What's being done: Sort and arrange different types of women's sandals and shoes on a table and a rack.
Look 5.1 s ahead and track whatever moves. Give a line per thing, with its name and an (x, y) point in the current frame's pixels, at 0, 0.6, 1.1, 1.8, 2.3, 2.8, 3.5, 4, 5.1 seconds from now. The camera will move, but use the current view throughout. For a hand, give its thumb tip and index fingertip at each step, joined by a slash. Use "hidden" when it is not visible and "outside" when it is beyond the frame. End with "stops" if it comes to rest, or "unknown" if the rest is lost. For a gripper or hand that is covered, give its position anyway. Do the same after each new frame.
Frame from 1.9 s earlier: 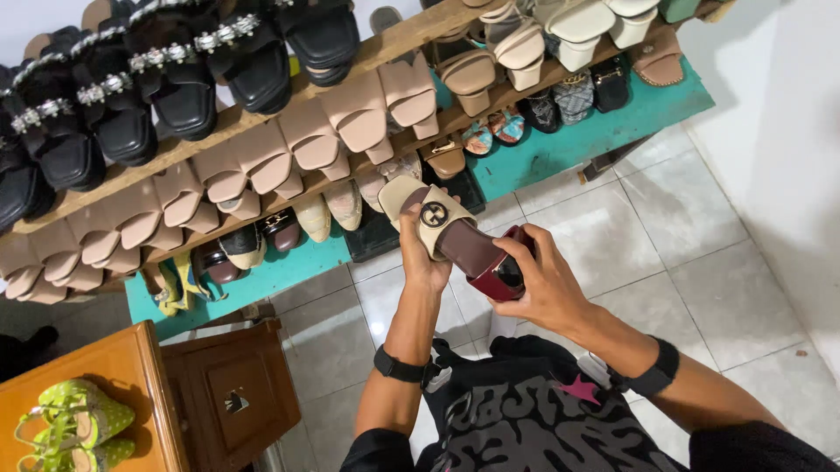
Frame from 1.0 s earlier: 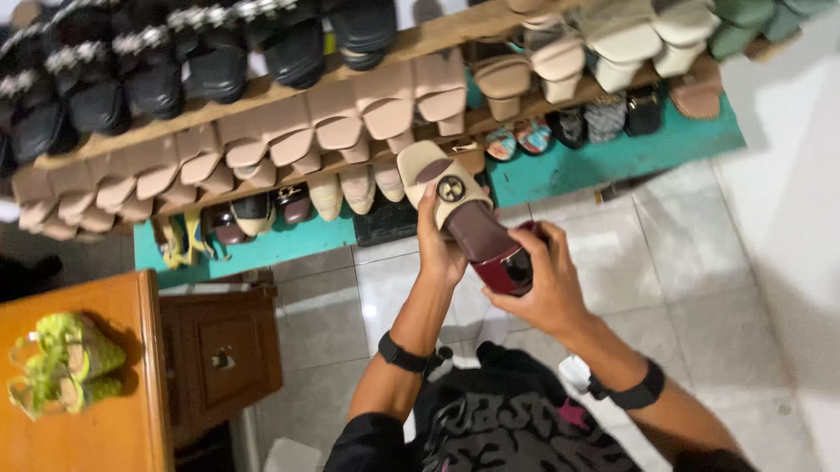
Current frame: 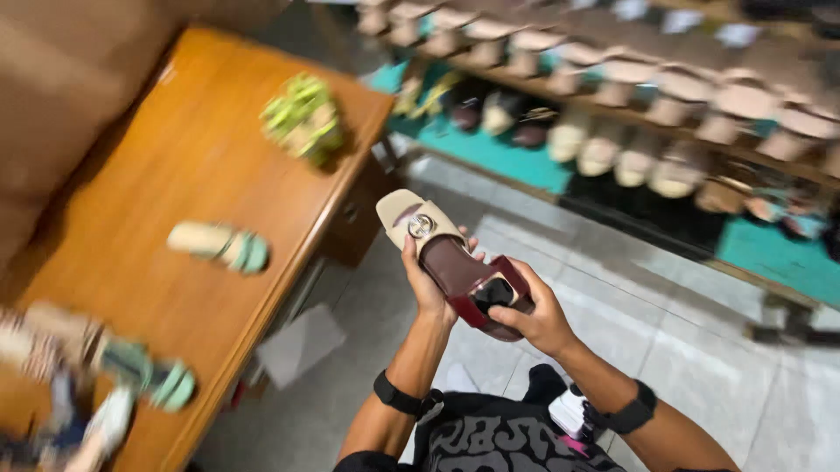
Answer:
nested beige and maroon slide sandals: (449, 265) (212, 362) (169, 298) (126, 312) stops
mint green heeled sandal with tan insole: (220, 245) (220, 245) (220, 245) (220, 245) (212, 246) (236, 254) (210, 243) (156, 342) (95, 343)
mint green heeled sandal with black insole: (144, 371) (144, 371) (144, 371) (136, 364) (133, 366) (140, 365) (148, 360) (147, 364) (155, 357)
left hand: (406, 238)/(448, 222) (168, 374)/(214, 334) (155, 307)/(181, 295) (138, 367)/(110, 380) (133, 372)/(104, 376) (130, 371)/(111, 376) (132, 372)/(122, 369) (127, 371)/(137, 366) (131, 369)/(133, 364)
right hand: (493, 311)/(496, 261) (252, 386)/(248, 339) (187, 321)/(184, 290) (160, 294)/(159, 273) (198, 271)/(195, 235) (217, 274)/(220, 238) (195, 257)/(196, 237) (139, 347)/(139, 334) (44, 340)/(51, 338)

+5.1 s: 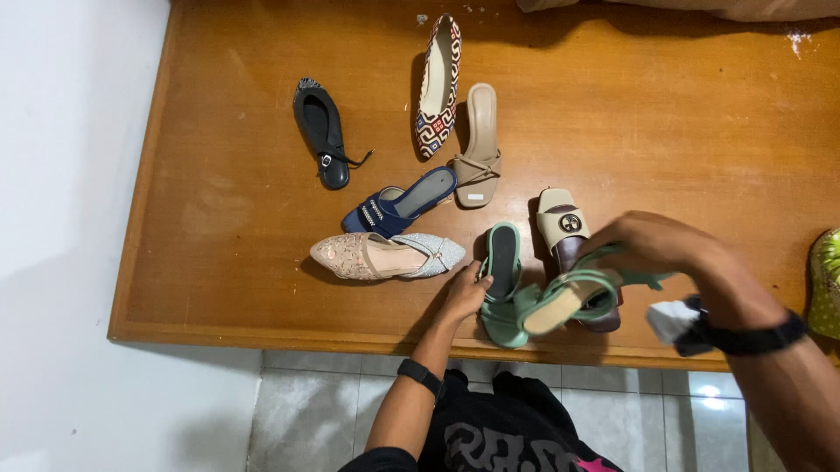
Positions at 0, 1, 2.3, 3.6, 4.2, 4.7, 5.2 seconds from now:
mint green heeled sandal with tan insole: (577, 294) (509, 277) (710, 435) outside hidden hidden outside
mint green heeled sandal with black insole: (503, 282) (487, 276) outside hidden hidden hidden hidden
left hand: (491, 276)/(485, 264) (505, 283)/(486, 265) outside/(742, 437) unknown
right hand: (589, 267)/(575, 255) (507, 226)/(497, 204) outside outside unknown

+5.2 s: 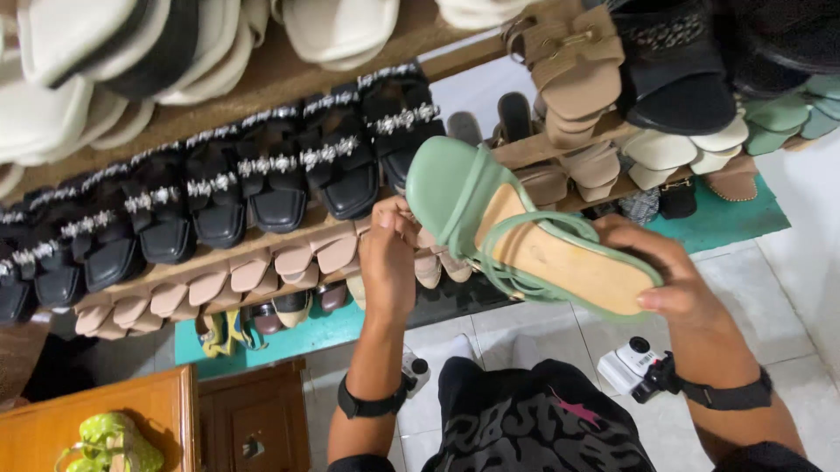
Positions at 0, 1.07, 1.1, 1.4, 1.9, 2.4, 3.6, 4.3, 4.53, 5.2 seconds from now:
mint green heeled sandal with tan insole: (528, 232) (524, 335) (522, 332) (497, 322) (460, 219) (490, 202) (476, 203) outside outside (781, 387)
mint green heeled sandal with black insole: (514, 273) (515, 312) (512, 310) (489, 280) (459, 334) (441, 180) (433, 172) (641, 461) (646, 435) (735, 349)
left hand: (386, 219)/(410, 209) (468, 391)/(503, 318) (468, 390)/(502, 318) (448, 393)/(467, 311) (468, 326)/(435, 236) (521, 312)/(463, 233) (480, 264)/(449, 198) outside outside (744, 457)/(731, 366)
right hand: (644, 304)/(602, 257) (593, 291)/(556, 294) (589, 290)/(553, 292) (582, 282)/(545, 234) (519, 344)/(506, 249) (518, 321)/(523, 230) (512, 269)/(514, 221) outside outside (771, 411)/(767, 390)

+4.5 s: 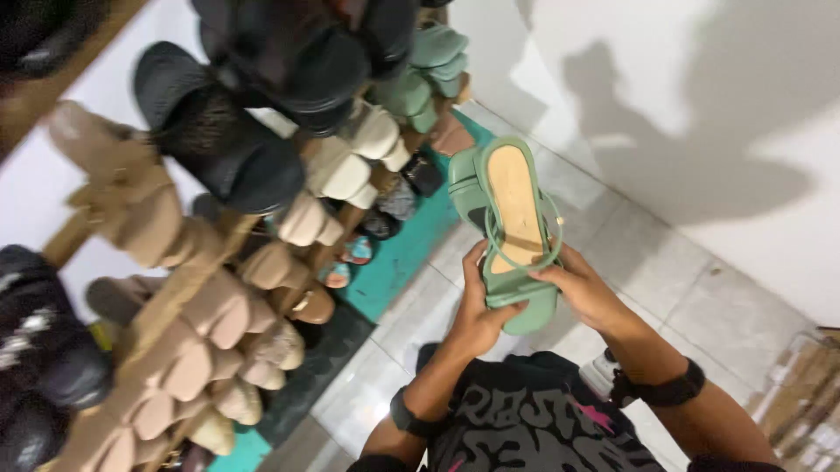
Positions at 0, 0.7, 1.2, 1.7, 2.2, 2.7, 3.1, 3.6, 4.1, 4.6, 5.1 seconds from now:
mint green heeled sandal with tan insole: (517, 233) (576, 155) (538, 118) (616, 91) (620, 58) (587, 67) (538, 71) (537, 66) (524, 67) (504, 67) (508, 48)
mint green heeled sandal with black insole: (476, 210) (540, 145) (510, 120) (587, 99) (589, 70) (562, 80) (516, 80) (536, 80) (524, 82) (508, 80) (511, 59)
nested tan studded slide sandals: (450, 135) (450, 135) (450, 135) (467, 81) (485, 37) (487, 64) (490, 104) (507, 109) (492, 123) (486, 124) (462, 95)
left hand: (524, 308)/(493, 244) (552, 195)/(527, 140) (462, 121)/(437, 117) (478, 28)/(444, 50) outside/(468, 3) (504, 34)/(472, 52) (518, 57)/(489, 75) (531, 65)/(504, 81) (513, 80)/(488, 97) (510, 83)/(484, 100) (498, 58)/(463, 67)
right hand: (536, 276)/(530, 241) (564, 159)/(563, 149) (532, 97)/(530, 99) (606, 51)/(604, 61) (614, 4)/(609, 17) (600, 26)/(592, 33) (556, 31)/(547, 33) (536, 9)/(533, 10) (530, 12)/(529, 15) (516, 6)/(520, 13) (528, 45)/(512, 51)

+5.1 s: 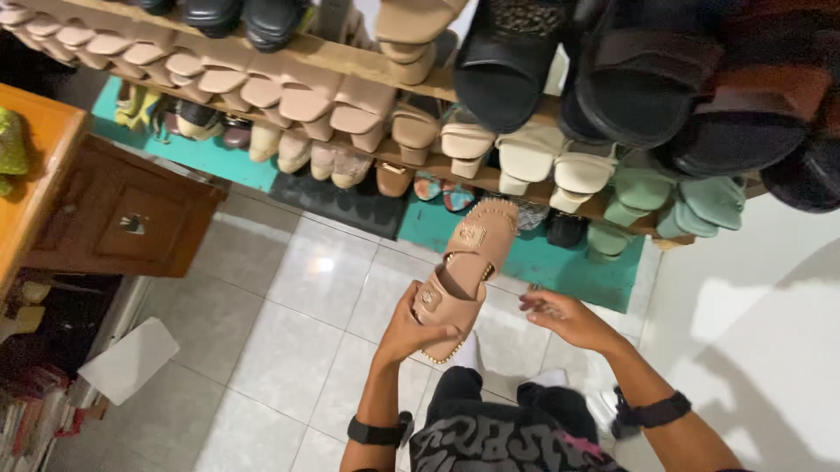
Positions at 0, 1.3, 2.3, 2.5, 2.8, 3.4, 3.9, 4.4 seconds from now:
nested tan studded slide sandals: (462, 278) (345, 77) (378, 72) (382, 67) (387, 60) (405, 95) (405, 95) hidden
left hand: (454, 330)/(438, 293) (343, 101)/(313, 85) (340, 83)/(318, 51) (345, 90)/(317, 51) (346, 84)/(318, 43) (300, 146)/(290, 110) (171, 250)/(174, 239) outside
right hand: (533, 315)/(525, 298) (330, 160)/(365, 77) (354, 109)/(376, 67) (355, 103)/(378, 61) (356, 105)/(377, 64) (340, 173)/(356, 148) (245, 244)/(244, 240) (177, 339)/(176, 327)

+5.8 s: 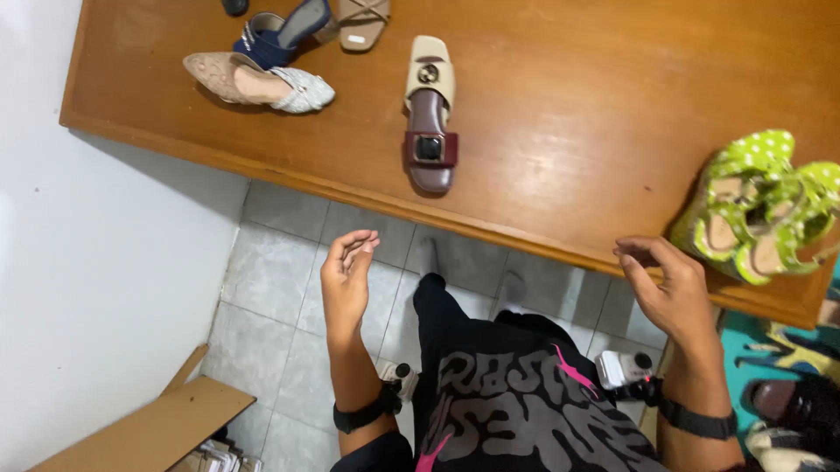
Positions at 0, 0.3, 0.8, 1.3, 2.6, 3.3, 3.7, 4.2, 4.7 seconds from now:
yellow and blue high-heeled shoe: (787, 357) (787, 357) (787, 357) (787, 357) (787, 357) outside outside outside outside
left hand: (369, 246)/(370, 235) (321, 168)/(324, 161) (318, 123)/(324, 123) (436, 176)/(443, 171) (797, 317)/(800, 313) (820, 298)/(820, 292) (813, 293)/(810, 287) (799, 295)/(795, 289) (785, 290)/(782, 284)
right hand: (626, 257)/(625, 245) (584, 216)/(584, 206) (578, 274)/(584, 269) (585, 424)/(596, 420) (798, 361)/(812, 360) outside (834, 310)/outside (823, 317)/outside outside

